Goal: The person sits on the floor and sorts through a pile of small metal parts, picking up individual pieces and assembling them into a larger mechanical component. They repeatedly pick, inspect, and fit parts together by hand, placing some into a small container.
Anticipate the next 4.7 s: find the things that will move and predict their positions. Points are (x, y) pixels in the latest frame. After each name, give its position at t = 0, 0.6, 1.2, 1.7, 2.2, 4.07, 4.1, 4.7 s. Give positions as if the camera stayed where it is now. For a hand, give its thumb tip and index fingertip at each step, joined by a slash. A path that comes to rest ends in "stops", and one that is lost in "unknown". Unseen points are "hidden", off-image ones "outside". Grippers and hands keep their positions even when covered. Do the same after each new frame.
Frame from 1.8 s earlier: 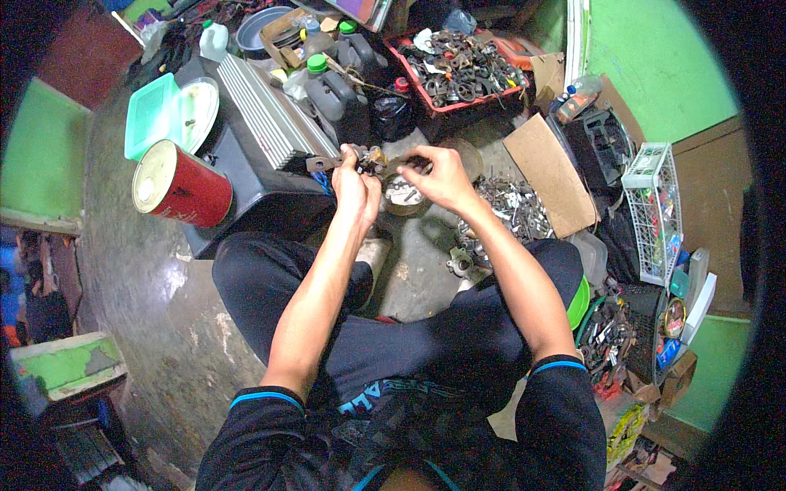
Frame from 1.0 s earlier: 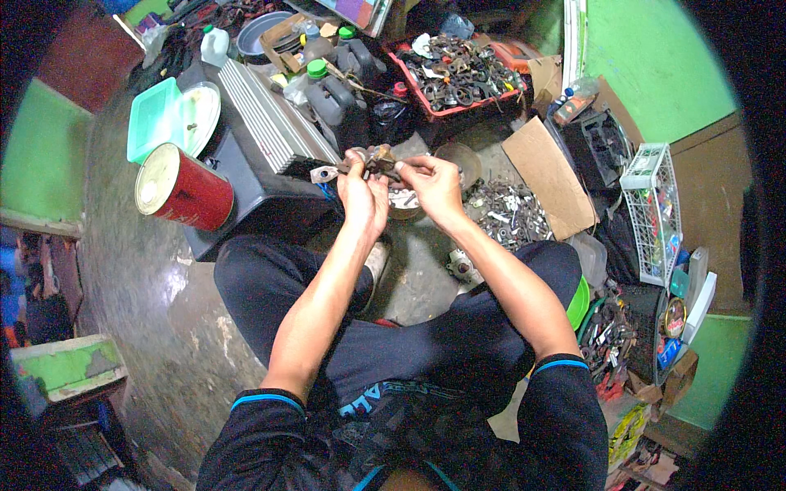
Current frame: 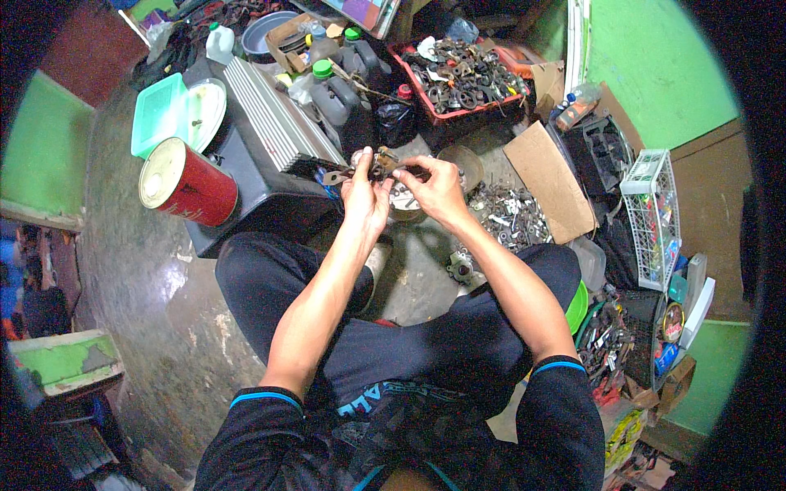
handful of small metal parts: (378, 166) (396, 172) (368, 172) (361, 168) (354, 175) (365, 171) (366, 171) (384, 168)
left hand: (363, 151)/(371, 151) (391, 159)/(398, 157) (366, 157)/(366, 155) (353, 155)/(359, 154) (348, 160)/(345, 160) (358, 153)/(363, 152) (358, 154)/(363, 152) (360, 142)/(386, 147)
right hand: (398, 173)/(402, 164) (419, 164)/(418, 157) (423, 168)/(425, 161) (421, 175)/(424, 168) (395, 231)/(396, 230) (409, 190)/(412, 184) (412, 186)/(415, 179) (449, 177)/(449, 161)

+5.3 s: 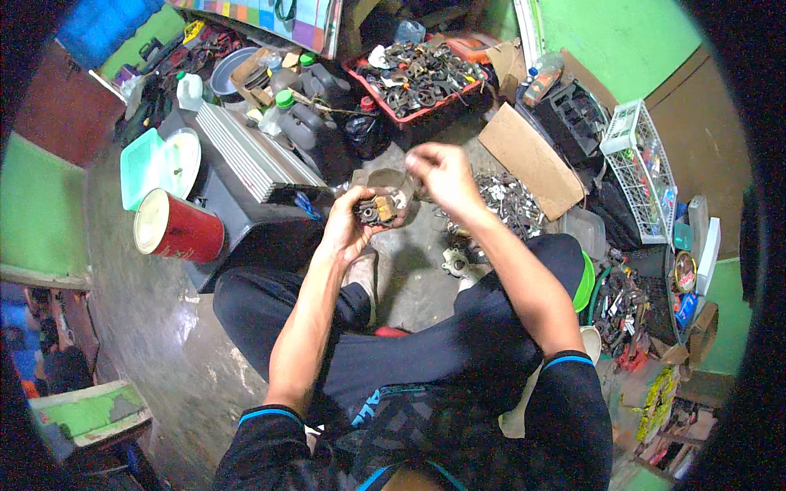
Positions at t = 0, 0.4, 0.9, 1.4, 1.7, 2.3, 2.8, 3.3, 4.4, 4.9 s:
handful of small metal parts: (376, 209) (372, 208) (370, 204) (385, 201) (379, 199) (373, 196) (358, 196) (358, 194) (464, 191) (460, 196)
flat rusty metal bracket: hidden hidden hidden hidden (396, 182) (390, 158) (420, 160) (423, 160) (554, 353) (544, 324)
small metal pin: (409, 166) (435, 144) hidden hidden hidden hidden hidden hidden hidden hidden
left hand: (368, 187)/(386, 191) (360, 185)/(380, 188) (353, 179)/(376, 183) (368, 178)/(386, 176) (397, 197)/(394, 182) (388, 202)/(380, 184) (364, 191)/(361, 180) (355, 180)/(360, 177) (468, 162)/(477, 174) (468, 171)/(470, 181)
right hand: (407, 161)/(408, 160) (436, 147)/(440, 143) (440, 133)/(439, 123) (394, 198)/(386, 178) (400, 187)/(388, 171) (406, 159)/(405, 151) (424, 152)/(420, 146) (423, 160)/(421, 152) (559, 352)/(560, 348) (543, 321)/(545, 319)

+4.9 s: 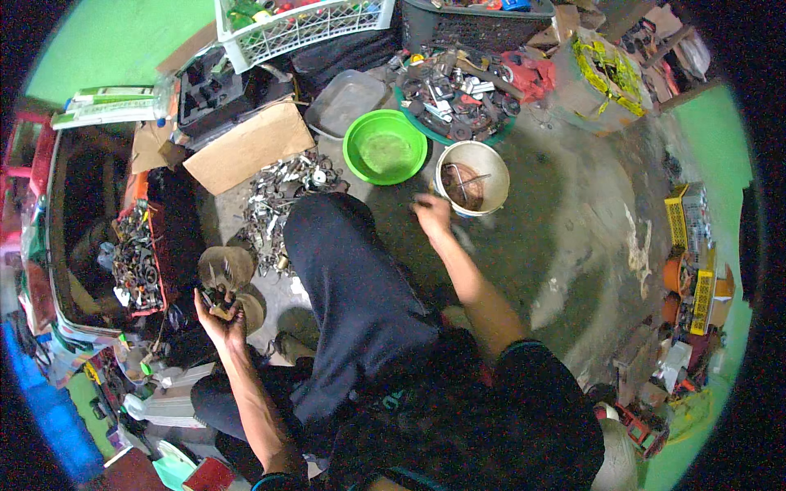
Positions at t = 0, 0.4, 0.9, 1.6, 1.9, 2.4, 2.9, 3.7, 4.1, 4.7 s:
handful of small metal parts: (219, 302) (218, 298) (176, 309) (191, 359) (200, 358) (191, 353) (195, 352) (190, 342) stops
flat metal lever with wide end: hidden hidden hidden (179, 326) (147, 271) (153, 160) (383, 155) hidden hidden hidden
metal lever with round silver head: hidden hidden hidden hidden hidden hidden hidden (176, 335) (175, 335) (139, 293)
left hand: (197, 291)/(209, 286) (197, 287)/(209, 280) (150, 296)/(159, 286) (166, 354)/(174, 341) (177, 354)/(185, 344) (169, 347)/(177, 336) (174, 344)/(182, 335) (171, 342)/(172, 327) (171, 345)/(171, 326) (169, 343)/(172, 333)
right hand: (414, 206)/(416, 199) (401, 209)/(406, 204) (120, 185)/(118, 174) (175, 346)/(172, 336) (135, 287)/(139, 280) (143, 183)/(144, 169) (392, 159)/(392, 153) (145, 315)/(139, 306) (179, 336)/(173, 327) (145, 294)/(139, 291)

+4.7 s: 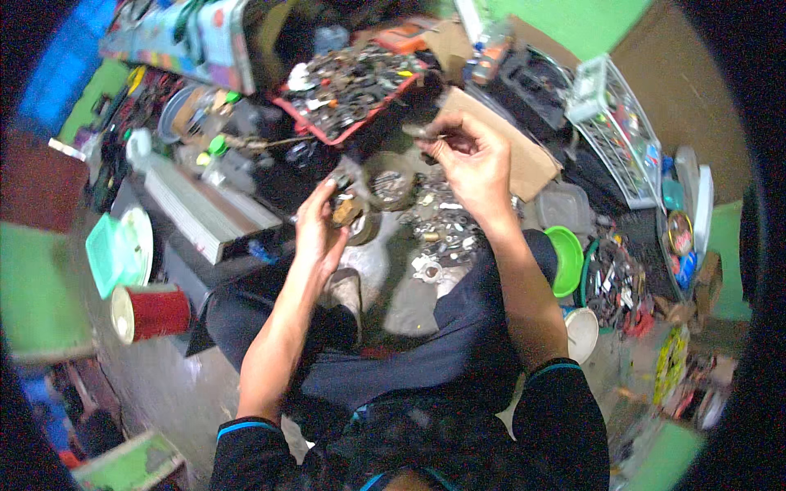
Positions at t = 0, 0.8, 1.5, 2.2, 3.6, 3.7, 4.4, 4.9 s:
handful of small metal parts: (344, 206) (345, 209) (351, 204) (341, 169) (361, 172) (374, 175) (340, 198) (346, 204)
metal lever with round silver head: (420, 133) (541, 270) hidden hidden hidden hidden hidden (544, 260)
dark ring-shaped metal part: hidden hidden hidden (349, 146) (500, 95) (543, 133) (554, 263) (557, 265)
left hand: (328, 182)/(340, 179) (336, 190)/(348, 189) (339, 187)/(353, 189) (341, 174)/(337, 152) (356, 149)/(372, 152) (367, 152)/(380, 156) (340, 177)/(350, 182) (347, 185)/(354, 190)
right hand: (424, 143)/(427, 134) (541, 271)/(549, 268) (544, 244)/(544, 241) (361, 148)/(354, 128) (491, 107)/(497, 82) (534, 143)/(543, 125) (549, 262)/(552, 260) (516, 287)/(518, 283)

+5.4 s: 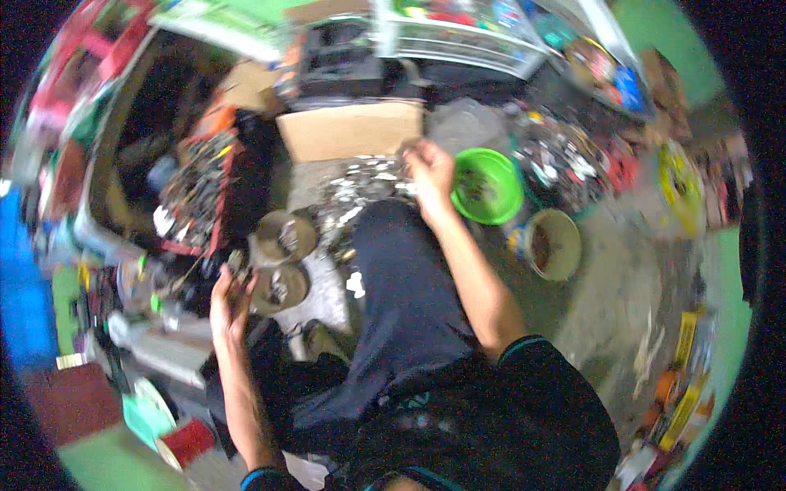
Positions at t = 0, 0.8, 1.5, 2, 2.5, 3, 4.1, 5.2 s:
handful of small metal parts: (237, 266) (192, 290) (186, 301) (183, 308) (195, 304) (187, 310) (192, 311) (192, 315)
left hand: (222, 269)/(232, 258) (195, 297)/(187, 282) (185, 309)/(183, 302) (175, 317)/(183, 303) (195, 308)/(193, 295) (188, 314)/(181, 308) (203, 313)/(187, 304) (199, 317)/(187, 309)
right hand: (408, 154)/(405, 149) (202, 289)/(191, 274) (210, 271)/(205, 264) (218, 274)/(214, 266) (197, 300)/(190, 290) (218, 291)/(215, 283) (204, 292)/(191, 299) (196, 298)/(189, 293)

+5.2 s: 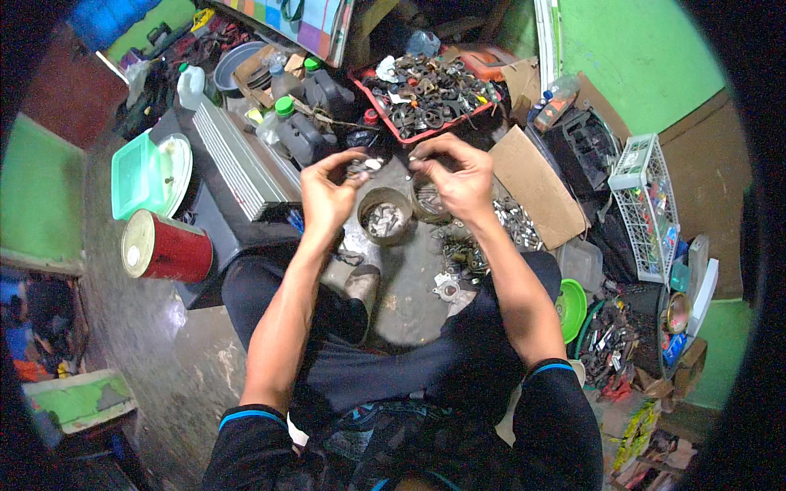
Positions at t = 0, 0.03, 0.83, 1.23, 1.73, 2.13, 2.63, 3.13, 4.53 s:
handful of small metal parts: (365, 166) (357, 162) (381, 167) (393, 184) (383, 166) (379, 165) (387, 169) stops
left hand: (370, 175)/(370, 156) (365, 173)/(364, 154) (364, 159)/(372, 151) (384, 166)/(398, 166) (360, 152)/(384, 155) (357, 153)/(380, 142) (382, 172)/(389, 150) (369, 161)/(382, 147) (366, 152)/(392, 158)
right hand: (415, 168)/(417, 157) (416, 166)/(418, 154) (406, 167)/(407, 143) (401, 177)/(398, 166) (414, 163)/(414, 154) (407, 167)/(405, 154) (403, 173)/(404, 159) (431, 147)/(431, 138) (403, 168)/(405, 159)

